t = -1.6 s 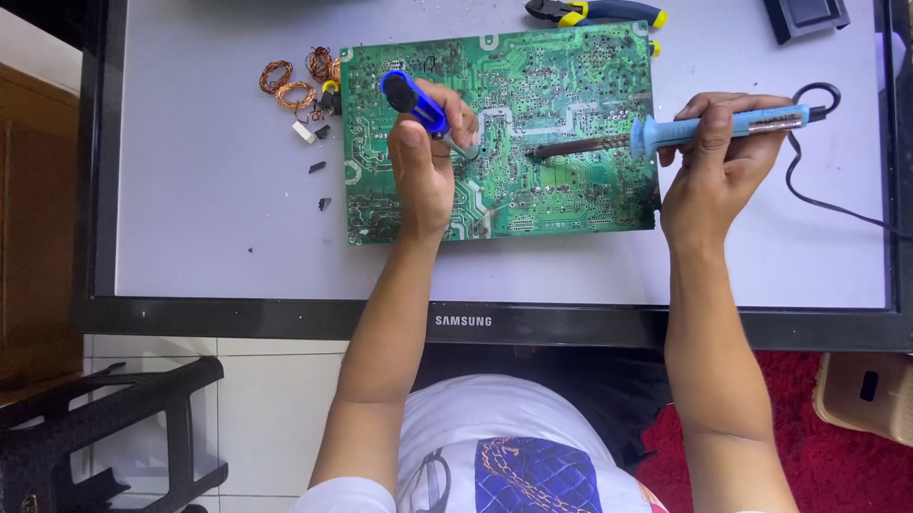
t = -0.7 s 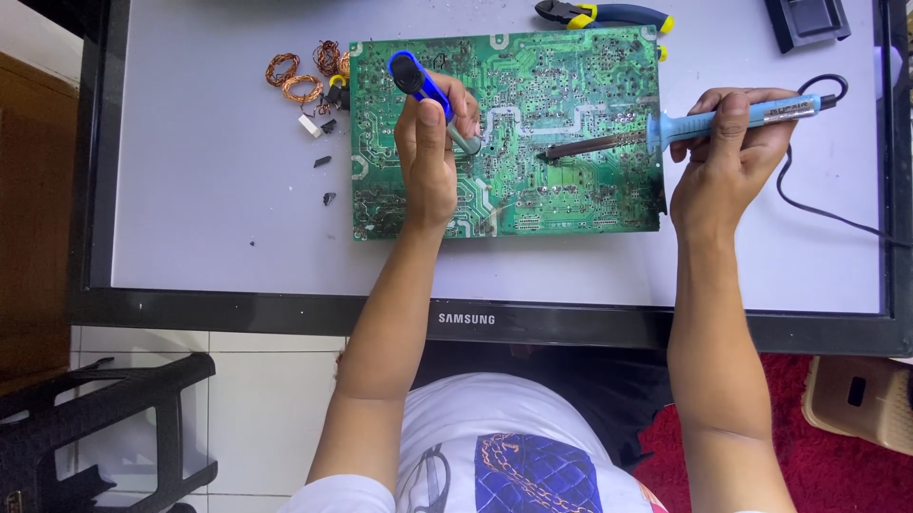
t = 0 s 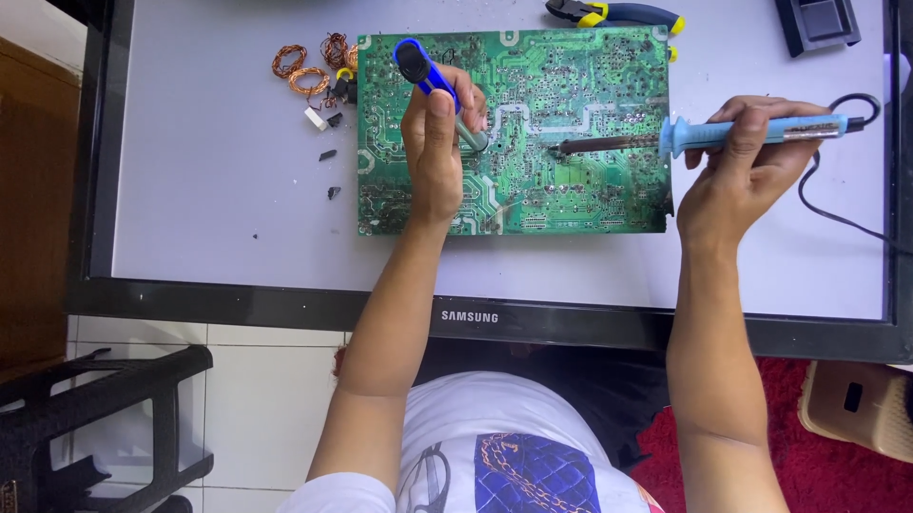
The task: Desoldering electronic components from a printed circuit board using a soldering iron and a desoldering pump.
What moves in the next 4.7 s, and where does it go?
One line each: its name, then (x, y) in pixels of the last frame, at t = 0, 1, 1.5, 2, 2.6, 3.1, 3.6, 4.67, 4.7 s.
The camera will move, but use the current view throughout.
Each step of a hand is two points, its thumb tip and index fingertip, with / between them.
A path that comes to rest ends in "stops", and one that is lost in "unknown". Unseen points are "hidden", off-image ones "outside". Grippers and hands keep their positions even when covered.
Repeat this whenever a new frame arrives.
light blue soldering iron: (705, 135) (697, 136) (686, 146) (695, 138) (695, 142) (692, 151) (695, 147) (728, 143) (729, 142)
blue and gray desoldering pump: (444, 95) (441, 97) (438, 111) (457, 107) (456, 91) (456, 87) (447, 82) (538, 108) (538, 109)
left hand: (443, 95)/(473, 107) (444, 97)/(472, 106) (403, 110)/(466, 135) (452, 99)/(479, 133) (454, 90)/(488, 103) (469, 93)/(488, 93) (477, 89)/(474, 65) (563, 121)/(566, 117) (567, 123)/(569, 116)
right hand: (758, 109)/(762, 110) (748, 103)/(750, 113) (729, 114)/(745, 123) (748, 107)/(752, 121) (746, 108)/(751, 124) (734, 127)/(769, 122) (739, 116)/(755, 128) (783, 109)/(788, 119) (786, 107)/(790, 119)

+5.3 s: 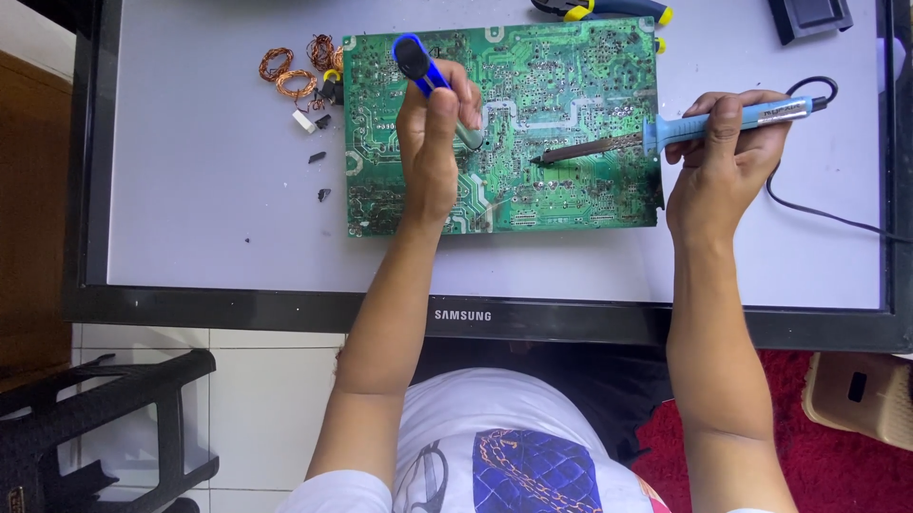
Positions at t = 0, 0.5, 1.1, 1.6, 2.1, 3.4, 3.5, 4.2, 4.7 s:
blue and gray desoldering pump: (439, 93) (424, 109) (445, 98) (439, 80) (424, 83) stops
left hand: (444, 98)/(471, 103) (379, 108)/(449, 136) (439, 89)/(469, 125) (439, 76)/(472, 94) (437, 80)/(459, 85) stops

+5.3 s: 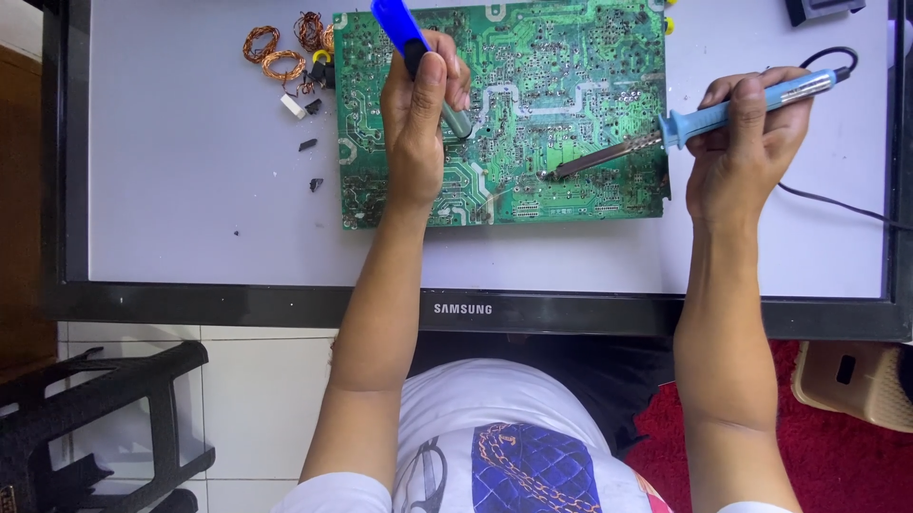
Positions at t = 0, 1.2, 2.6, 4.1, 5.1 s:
light blue soldering iron: (696, 124) (695, 120) (704, 119) (702, 124) (687, 170)
right hand: (750, 76)/(758, 90) (744, 74)/(754, 89) (755, 71)/(763, 87) (738, 87)/(757, 85) (668, 162)/(706, 147)

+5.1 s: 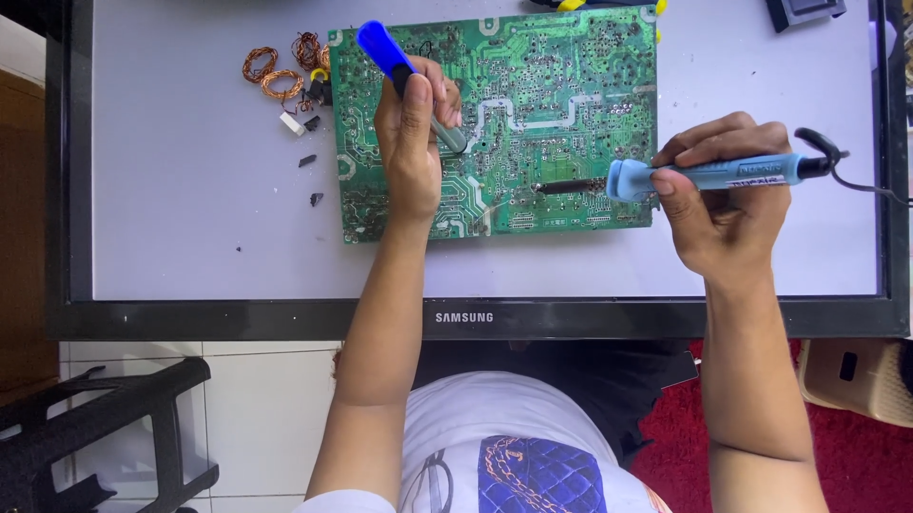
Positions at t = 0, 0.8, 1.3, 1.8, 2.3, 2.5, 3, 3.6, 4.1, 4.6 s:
light blue soldering iron: (676, 178) (663, 184) (656, 186) (658, 184) (661, 178) (672, 165) (679, 154) (728, 145) (703, 140) (689, 144)
blue and gray desoldering pump: (411, 87) (411, 87) (411, 86) (411, 85) (407, 80) (448, 93) (478, 126) (503, 136) (412, 95) (438, 122)
left hand: (421, 86)/(443, 98) (419, 85)/(442, 97) (421, 85)/(443, 96) (421, 84)/(443, 95) (418, 87)/(432, 67) (474, 100)/(472, 71) (505, 132)/(507, 118) (529, 141)/(530, 128) (437, 88)/(433, 78) (397, 139)/(462, 147)
right hand: (658, 171)/(693, 156) (636, 179)/(660, 163) (631, 181)/(654, 166) (632, 176)/(658, 162) (637, 167)/(665, 154) (649, 150)/(675, 141) (659, 138)/(684, 125) (770, 107)/(775, 117) (747, 107)/(746, 114) (713, 116)/(724, 121)

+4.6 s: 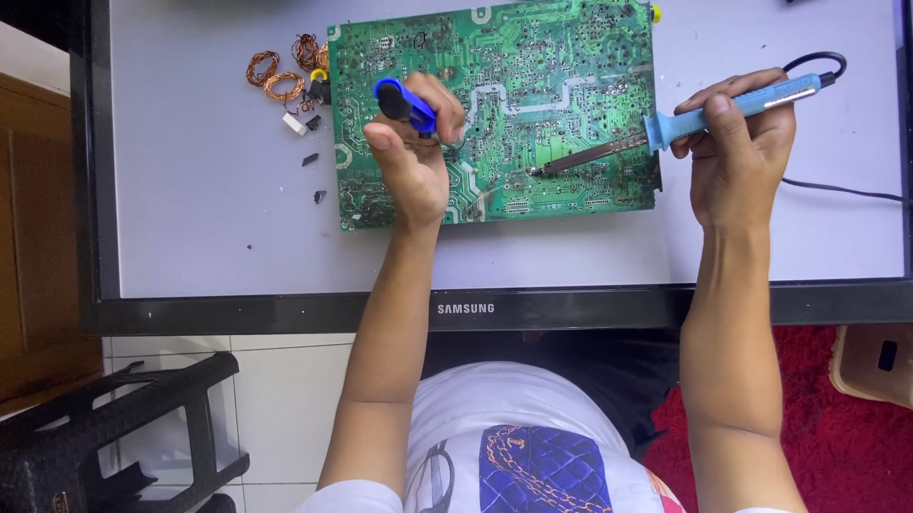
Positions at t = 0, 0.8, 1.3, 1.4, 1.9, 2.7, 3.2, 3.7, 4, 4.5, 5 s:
light blue soldering iron: (688, 124) (681, 135) (682, 136) (681, 136) (681, 128) (685, 120) (683, 120) (677, 125) (668, 118) (675, 113) (673, 109)
blue and gray desoldering pump: (419, 114) (434, 92) (403, 92) (404, 92) (422, 104) (398, 102) stops
left hand: (376, 132)/(448, 138) (437, 90)/(469, 97) (400, 88)/(431, 94) (402, 88)/(433, 94) (423, 102)/(454, 116) (398, 98)/(430, 111) stops
right hand: (711, 93)/(724, 98) (697, 124)/(718, 110) (690, 124)/(716, 109) (688, 119)/(713, 110) (703, 92)/(721, 108) (718, 83)/(728, 98) (715, 84)/(728, 96) (688, 110)/(715, 96) (667, 118)/(696, 93) (678, 97)/(701, 86) (680, 87)/(704, 84)

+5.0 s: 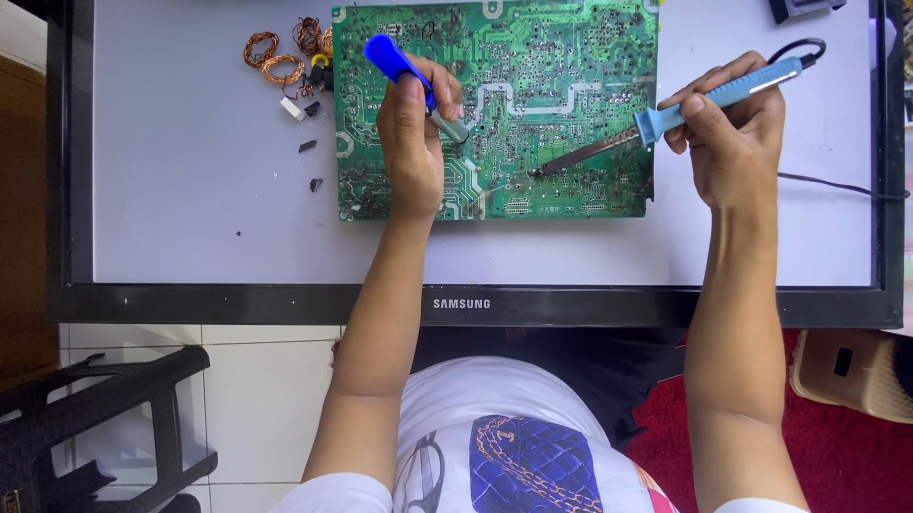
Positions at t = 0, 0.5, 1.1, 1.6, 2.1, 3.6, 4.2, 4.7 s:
light blue soldering iron: (676, 115) (678, 116) (685, 126) (679, 154) (686, 146) (717, 149) (687, 148) (684, 143)
blue and gray desoldering pump: (417, 90) (415, 92) (411, 81) (441, 78) (485, 104) (412, 85) (423, 107) (446, 91)
left hand: (416, 87)/(446, 100) (415, 89)/(444, 101) (415, 82)/(443, 78) (466, 82)/(473, 63) (510, 110)/(517, 96) (443, 80)/(441, 69) (388, 116)/(450, 127) (448, 83)/(477, 104)
right hand: (685, 94)/(707, 93) (689, 92)/(711, 92) (703, 100)/(719, 108) (676, 147)/(715, 129) (690, 120)/(730, 128) (753, 125)/(773, 134) (714, 129)/(729, 129) (703, 124)/(722, 122)

